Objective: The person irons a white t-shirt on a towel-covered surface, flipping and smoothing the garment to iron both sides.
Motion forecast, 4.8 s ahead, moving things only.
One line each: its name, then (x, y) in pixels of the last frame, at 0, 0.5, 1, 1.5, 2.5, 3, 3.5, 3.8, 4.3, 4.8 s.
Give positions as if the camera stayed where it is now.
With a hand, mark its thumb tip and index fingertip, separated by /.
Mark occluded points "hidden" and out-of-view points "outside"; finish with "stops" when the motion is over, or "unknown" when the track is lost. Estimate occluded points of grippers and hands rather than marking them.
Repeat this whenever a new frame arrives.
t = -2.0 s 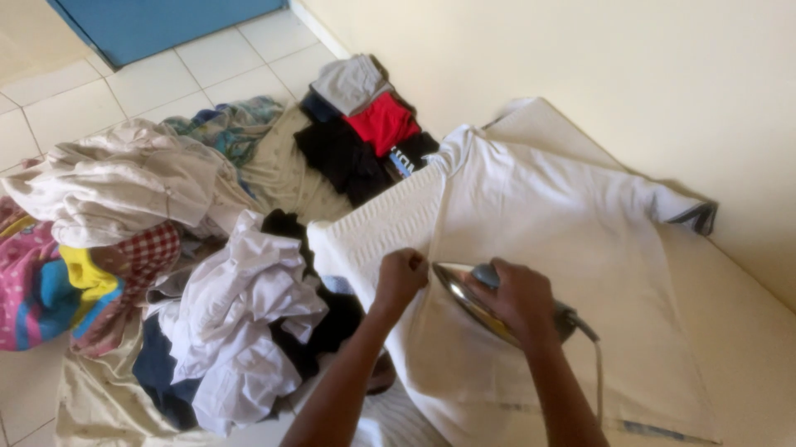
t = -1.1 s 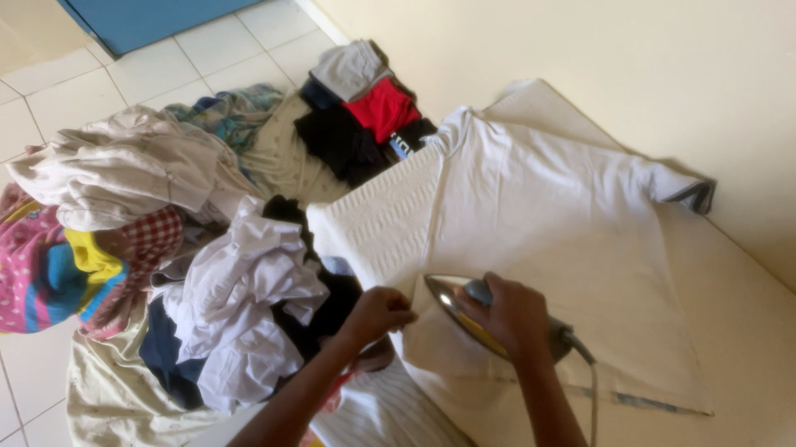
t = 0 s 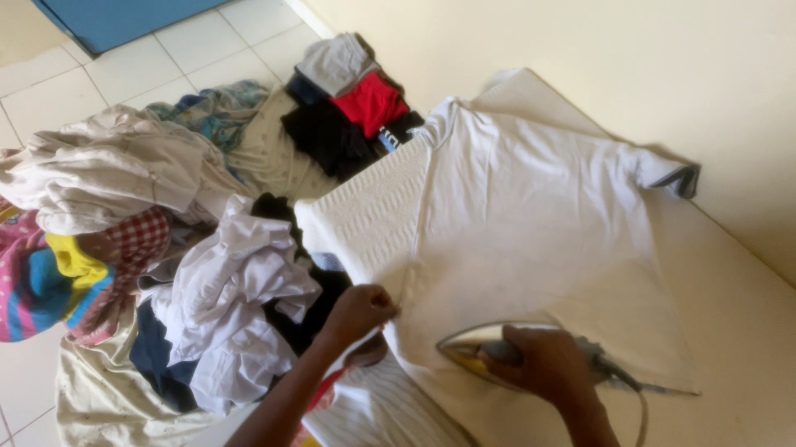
white t-shirt with dark trim: (532, 238) (549, 233) stops
grey corded clothes iron: (516, 356) (556, 356) (582, 354) (581, 344) (620, 321) (632, 338) (640, 334) (682, 352) (775, 416) outside
left hand: (397, 309)/(391, 313) (494, 277)/(489, 253) (490, 288)/(500, 265) (504, 301)/(503, 265) (504, 307)/(501, 267) (543, 368)/(553, 319) (536, 364)/(548, 325) (531, 356)/(542, 321) (503, 351)/(532, 338) (502, 342)/(528, 329)
right hand: (483, 358)/(514, 354) (515, 335)/(548, 342) (542, 331)/(575, 344) (547, 315)/(576, 326) (604, 285)/(623, 304) (617, 300)/(639, 323) (633, 295)/(650, 314) (679, 305)/(696, 324) outside outside

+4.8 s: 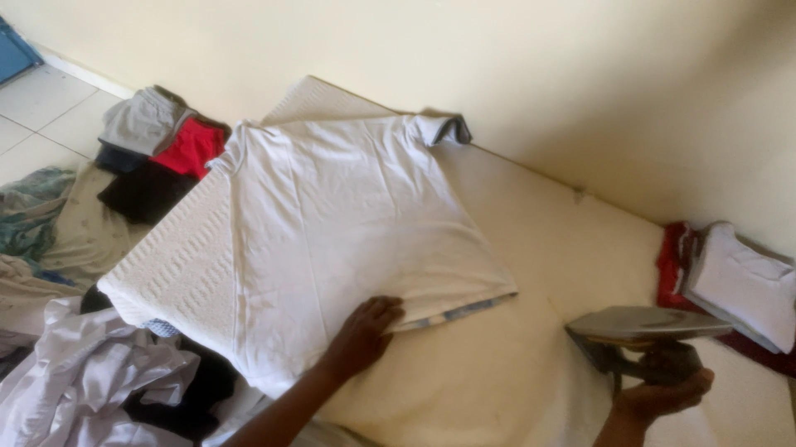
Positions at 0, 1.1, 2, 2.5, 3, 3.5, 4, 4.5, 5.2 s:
white t-shirt with dark trim: (352, 233) (355, 225) (410, 252) stops
grey corded clothes iron: (641, 341) (639, 314) (639, 314) (628, 294) (519, 309) (517, 289) (500, 241) (483, 290) (464, 262)
left hand: (387, 335)/(403, 313) (362, 341)/(389, 322) (499, 375)/(506, 327) (521, 382)/(533, 358) (438, 258)/(436, 234) (434, 261)/(434, 233) (434, 262)/(434, 233) (431, 258)/(429, 233) (362, 268)/(352, 241)
right hand: (711, 381)/(663, 362) (510, 273)/(517, 274) (625, 360)/(645, 368) (657, 303)/(648, 304) (498, 283)/(526, 289) (497, 263)/(525, 271) (488, 217)/(512, 222) (463, 267)/(489, 270) (447, 245)/(472, 244)

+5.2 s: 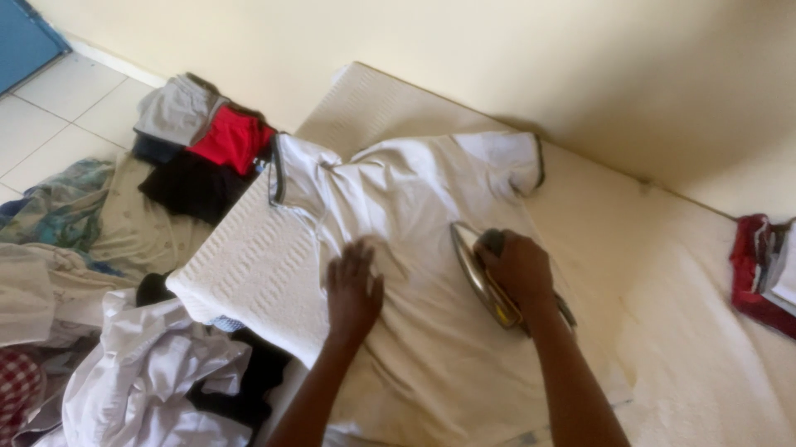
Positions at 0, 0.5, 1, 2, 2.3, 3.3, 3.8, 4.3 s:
white t-shirt with dark trim: (442, 283) (442, 283) (442, 283) (442, 261) (436, 263) (412, 258) (413, 270) (477, 326)
grey corded clothes iron: (495, 276) (469, 274) (470, 310) (582, 352) (594, 353) outside stops
left hand: (382, 275)/(372, 247) (344, 271)/(303, 241) (363, 299)/(357, 265) (455, 423)/(474, 401) (452, 410)/(469, 391) (494, 385)/(507, 380) (498, 427)/(506, 422) (554, 436)/(564, 424)
right hand: (474, 253)/(500, 251) (449, 257)/(475, 253) (450, 294)/(478, 288) (530, 347)/(564, 351) (536, 337)/(574, 346) outside (506, 314)/(537, 285) (548, 360)/(553, 341)

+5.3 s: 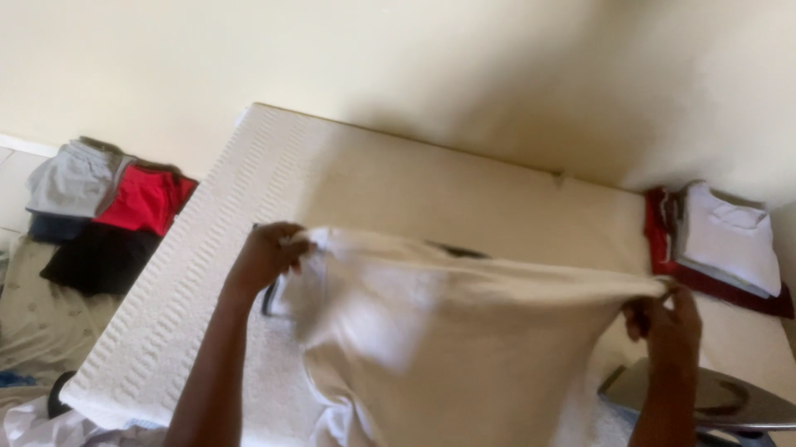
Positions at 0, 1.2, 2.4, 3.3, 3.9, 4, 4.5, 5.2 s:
white t-shirt with dark trim: (460, 366) (480, 275) (475, 265) (475, 265) (464, 264) (463, 263) (471, 267) (473, 248)
grey corded clothes iron: (709, 405) (709, 405) (709, 405) (477, 323) (375, 336) (374, 347) (391, 319) (393, 235)
left hand: (311, 245)/(311, 242) (347, 351)/(326, 349) (512, 375)/(521, 329) (348, 292)/(348, 272) (339, 298)/(336, 297) (339, 298)/(336, 297) (359, 276)/(346, 286) (388, 204)/(380, 210)
right hand: (645, 294)/(648, 289) (562, 405)/(589, 410) (701, 352)/(704, 353) (453, 305)/(489, 299) (373, 313)/(405, 295) (376, 330)/(405, 305) (394, 300)/(420, 284) (402, 259)/(430, 256)

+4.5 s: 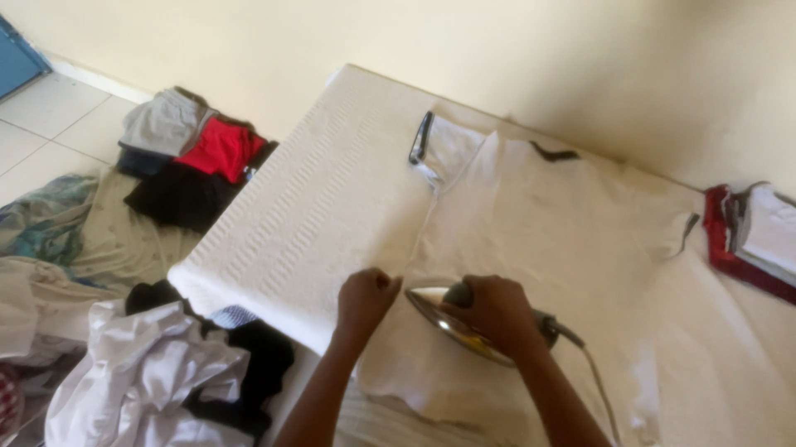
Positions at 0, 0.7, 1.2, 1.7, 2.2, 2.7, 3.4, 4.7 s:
white t-shirt with dark trim: (529, 286) (524, 268) (522, 262) (522, 260) (527, 271) (527, 271) (531, 267) (527, 272)
grey corded clothes iron: (475, 322) (475, 258) (482, 230) (509, 226) (532, 215) (524, 198) (483, 165) (526, 191)
left hand: (404, 280)/(388, 288) (437, 213)/(429, 218) (436, 213)/(429, 219) (448, 199)/(444, 189) (469, 205)/(466, 192) (425, 184)/(424, 167) (421, 188)/(412, 187) (457, 196)/(461, 175)
right hand: (441, 308)/(467, 297) (450, 269)/(477, 270) (456, 252)/(485, 247) (481, 240)/(514, 243) (502, 223)/(534, 226) (495, 206)/(525, 205) (457, 175)/(487, 175) (510, 184)/(535, 190)

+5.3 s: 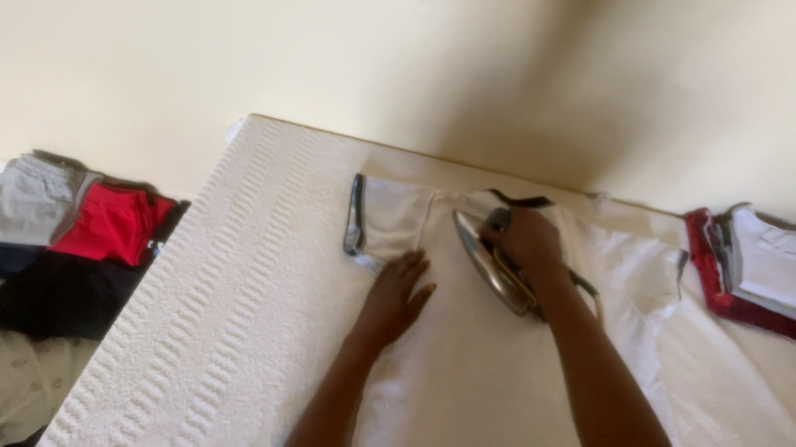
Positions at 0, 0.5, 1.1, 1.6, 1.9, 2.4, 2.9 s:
grey corded clothes iron: (500, 261) (557, 299) (589, 302) (549, 329) (583, 361) (609, 416) (722, 414)
left hand: (434, 287)/(427, 263) (430, 287)/(426, 266) (465, 335)/(457, 294) (460, 313)/(456, 273) (447, 325)/(440, 288) (431, 404)/(424, 358) outside/(441, 434)
right hand: (480, 231)/(509, 217) (550, 264)/(562, 266) (583, 262)/(609, 270) (546, 295)/(575, 302) (587, 330)/(615, 338) (601, 389)/(633, 397) outside

